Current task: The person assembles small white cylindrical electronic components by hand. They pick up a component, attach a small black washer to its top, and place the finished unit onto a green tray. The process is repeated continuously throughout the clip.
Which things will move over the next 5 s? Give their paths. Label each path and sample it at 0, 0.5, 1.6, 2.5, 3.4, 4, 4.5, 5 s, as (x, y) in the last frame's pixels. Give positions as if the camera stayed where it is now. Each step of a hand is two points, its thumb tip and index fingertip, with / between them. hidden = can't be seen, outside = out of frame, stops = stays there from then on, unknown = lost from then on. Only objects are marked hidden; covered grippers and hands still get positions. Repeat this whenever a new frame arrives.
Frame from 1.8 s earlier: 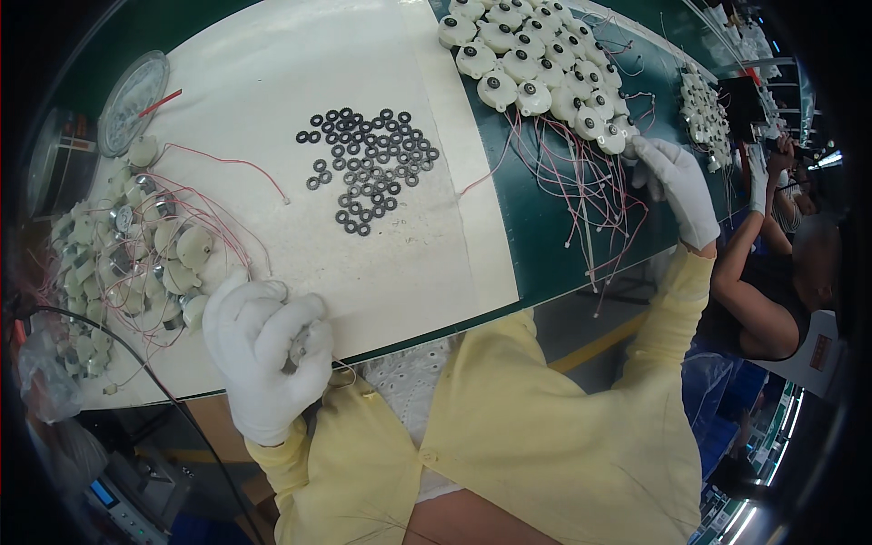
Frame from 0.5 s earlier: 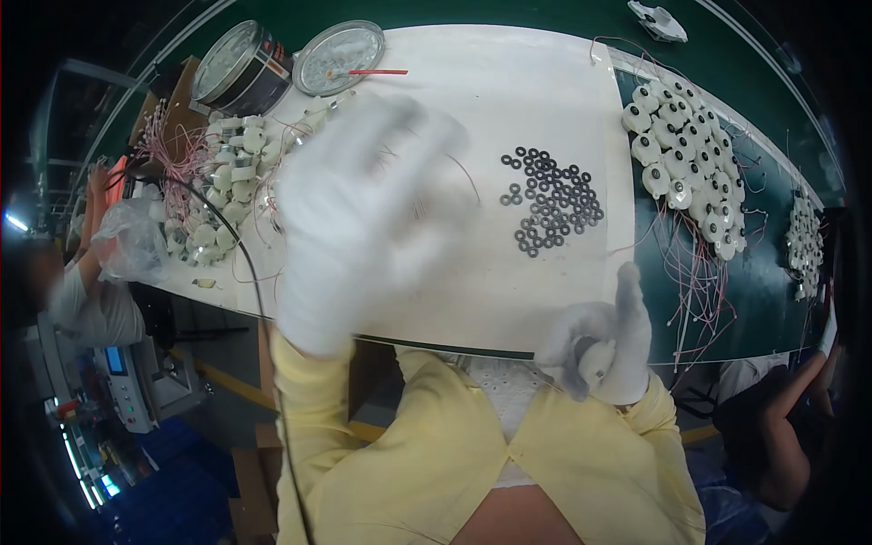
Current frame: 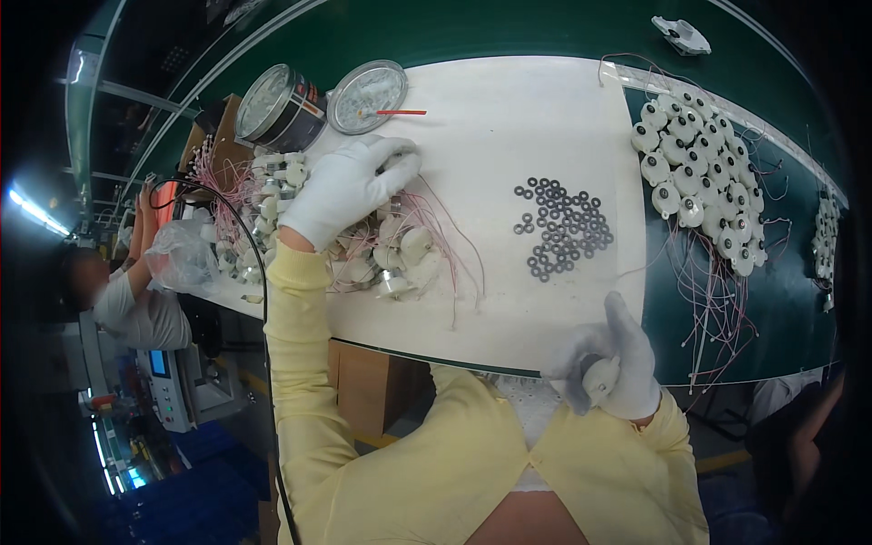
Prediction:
white geared motor with red wires: (599, 377) (571, 367) (573, 320) (540, 283) (568, 304) (608, 308) (762, 294) (753, 279)
white geared motor with red wires: (396, 166) (420, 203) (425, 340) (475, 359) (471, 357) (443, 351) (436, 346) (438, 370)
small black washer: hidden hidden hidden hidden hidden (627, 312) (771, 297) hidden
left hand: (414, 167)/(406, 150) (427, 206)/(425, 185) (436, 336)/(451, 324) (476, 363)/(476, 324) (471, 362)/(476, 320) (455, 357)/(466, 316) (442, 346)/(453, 314) (458, 372)/(458, 343)
right hand: (616, 292)/(549, 381) (590, 340)/(547, 335) (570, 348)/(575, 289) (570, 303)/(585, 269) (597, 302)/(601, 286) (599, 325)/(618, 288) (750, 303)/(773, 268) (772, 308)/(779, 290)

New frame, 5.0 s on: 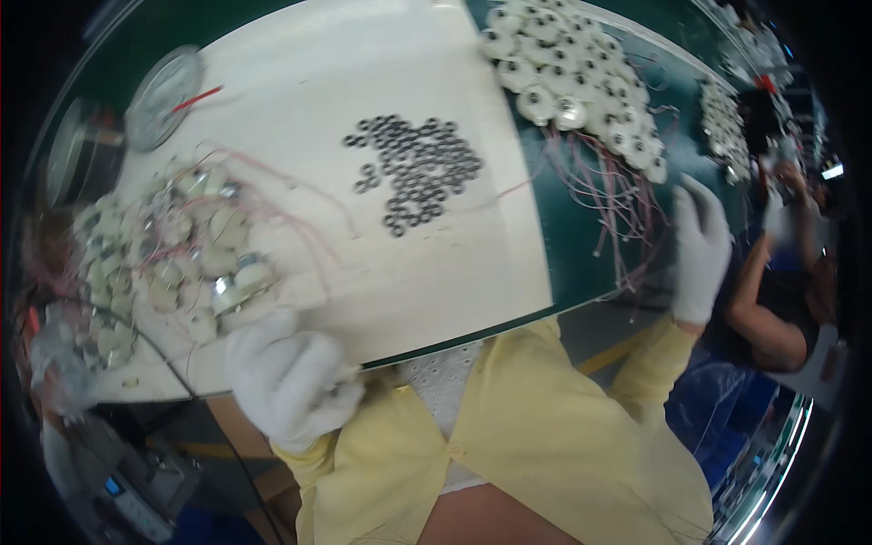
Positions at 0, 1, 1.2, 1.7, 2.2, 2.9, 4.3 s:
white geared motor with red wires: (335, 383) (527, 309) (522, 315) (512, 288) (531, 235) (491, 207) (566, 236)
white geared motor with red wires: hidden hidden hidden (82, 143) (156, 238) (344, 376) (354, 374)
left hand: (358, 373)/(341, 345) (194, 136)/(164, 162) (211, 138)/(174, 175) (51, 152)/(88, 135) unknown
right hand: (682, 197)/(684, 179) (512, 237)/(472, 330) (506, 241)/(469, 338) (549, 246)/(458, 274) (552, 233)/(500, 201) (469, 218)/(477, 184) (579, 211)/(575, 197)

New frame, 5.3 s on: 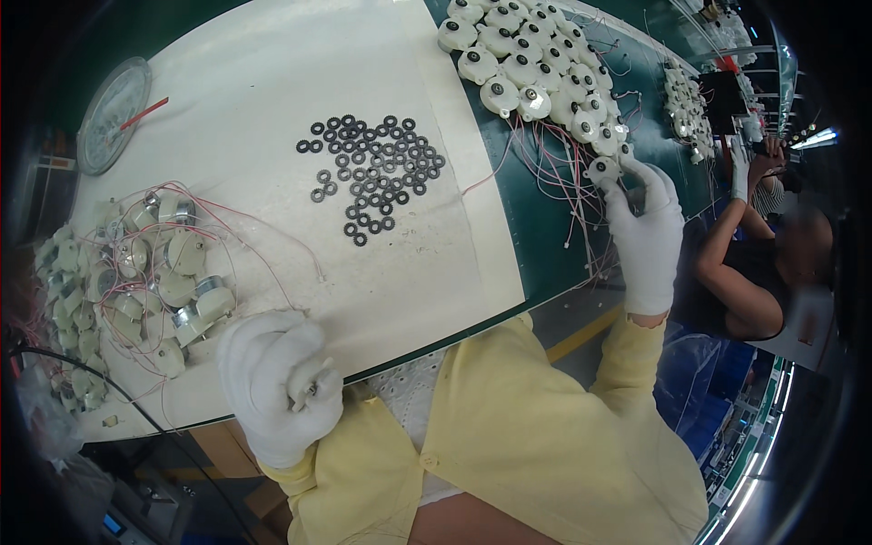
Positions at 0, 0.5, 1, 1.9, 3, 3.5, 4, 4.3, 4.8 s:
white geared motor with red wires: (308, 381) (306, 377) (305, 373) hidden (448, 329) (497, 286) (475, 237) (462, 223) (427, 223)
white geared motor with red wires: hidden hidden hidden hidden hidden (44, 188) (128, 266) (215, 319) (365, 381)
left hand: (330, 371)/(310, 337) (322, 365)/(306, 333) (317, 361)/(307, 330) (423, 492)/(399, 451) (130, 184)/(96, 206) (39, 196)/(34, 175) unknown
right hand: (608, 185)/(622, 161) (623, 159)/(629, 143) (620, 151)/(625, 135) (684, 211)/(681, 167) (460, 337)/(386, 282) (501, 313)/(463, 239) (464, 260)/(473, 212) (452, 250)/(456, 195) (438, 245)/(422, 212)

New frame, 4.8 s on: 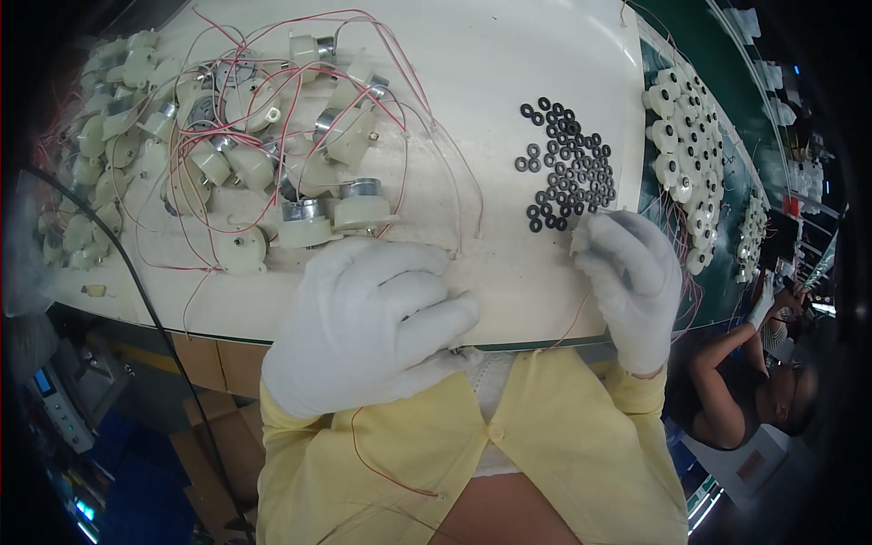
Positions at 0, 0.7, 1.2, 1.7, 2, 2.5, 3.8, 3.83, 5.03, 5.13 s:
white geared motor with red wires: (585, 238) (581, 246) (576, 242) (594, 270) (593, 271) (683, 275) (685, 250) (686, 251) (682, 259) (682, 259)
white geared motor with red wires: (461, 354) (461, 356) (458, 355) (448, 352) (443, 351) (399, 345) (375, 319) (375, 320) (376, 326) (378, 327)
small black washer: hidden (567, 238) (564, 239) (590, 259) (584, 262) (676, 275) (679, 243) (681, 242) hidden hidden
left hand: (441, 364)/(454, 317) (445, 365)/(455, 317) (444, 365)/(451, 319) (427, 365)/(452, 321) (429, 360)/(450, 320) (419, 351)/(445, 309) (389, 327)/(420, 287) (389, 327)/(419, 287) (388, 322)/(418, 302) (391, 324)/(422, 304)
right hand: (573, 258)/(587, 228) (597, 276)/(583, 241) (608, 268)/(580, 229) (611, 278)/(610, 251) (611, 289)/(633, 239) (663, 280)/(690, 251) (674, 247)/(699, 235) (676, 246)/(700, 235) (694, 260)/(719, 259) (683, 265)/(711, 260)

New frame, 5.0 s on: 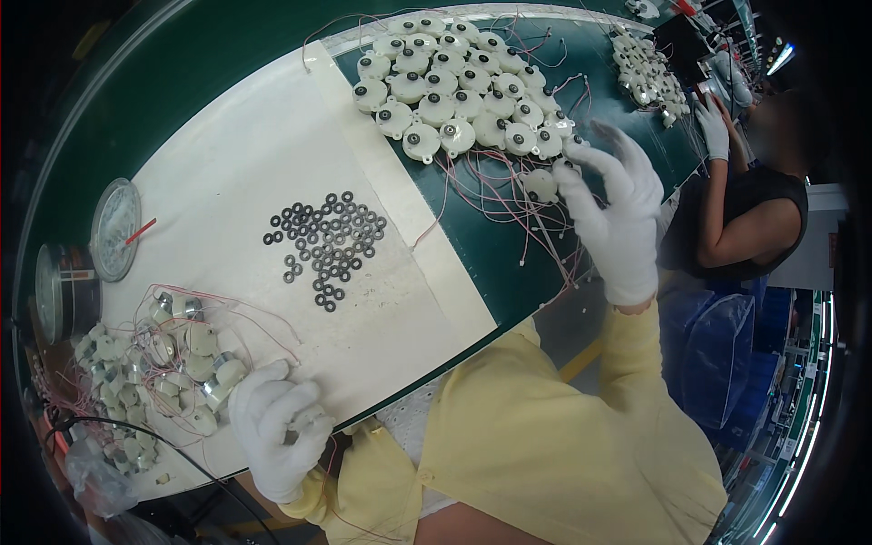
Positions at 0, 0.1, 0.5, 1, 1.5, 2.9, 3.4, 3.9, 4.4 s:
white geared motor with red wires: (541, 185) (541, 185) (540, 190) (532, 203) (532, 203) (540, 169) stops
white geared motor with red wires: (300, 428) (300, 428) (302, 427) (302, 425) (300, 425) (304, 425) (294, 434) (312, 474) (466, 362)
small black washer: hidden hidden hidden (518, 185) (518, 185) (541, 161) stops
left hand: (316, 420)/(313, 400) (317, 420)/(315, 400) (333, 426)/(323, 413) (320, 420)/(311, 397) (328, 422)/(307, 391) (328, 424)/(307, 391) (320, 425)/(298, 399) (344, 471)/(311, 441) (285, 363)/(263, 338)
right hand: (556, 173)/(577, 146) (555, 186)/(573, 153) (562, 205)/(547, 168) (539, 219)/(564, 204) (528, 232)/(557, 176) (524, 187)/(552, 161) (564, 194)/(580, 188) (633, 201)/(650, 188) (457, 229)/(411, 371)

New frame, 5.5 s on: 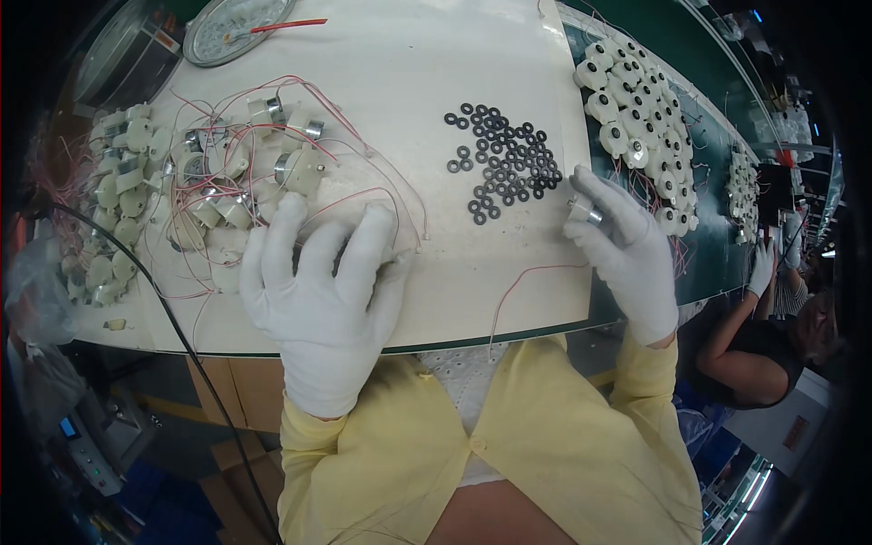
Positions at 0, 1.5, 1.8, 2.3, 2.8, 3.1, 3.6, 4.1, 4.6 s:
white geared motor with red wires: (585, 213) (554, 188) (546, 248) (535, 247) (623, 256) (633, 272) (630, 264) (638, 198) (634, 195)
white geared motor with red wires: hidden hidden hidden hidden (349, 260) (389, 283) hidden hidden hidden
small black washer: hidden hidden hidden hidden (618, 253) (641, 268) (628, 262) (638, 199) (635, 197)
left hand: (378, 255)/(378, 213) (379, 263)/(383, 221) (377, 264)/(383, 221) (376, 259)/(374, 218) (328, 253)/(312, 204) (339, 363)/(261, 342) (621, 284)/(658, 229) (624, 203)/(664, 188) (616, 200)/(637, 189)
right hand: (569, 233)/(572, 174) (564, 204)/(544, 172) (556, 270)/(543, 242) (548, 284)/(533, 247) (641, 257)/(613, 204) (675, 279)/(619, 215) (636, 275)/(635, 234) (691, 305)/(705, 268) (683, 295)/(694, 258)

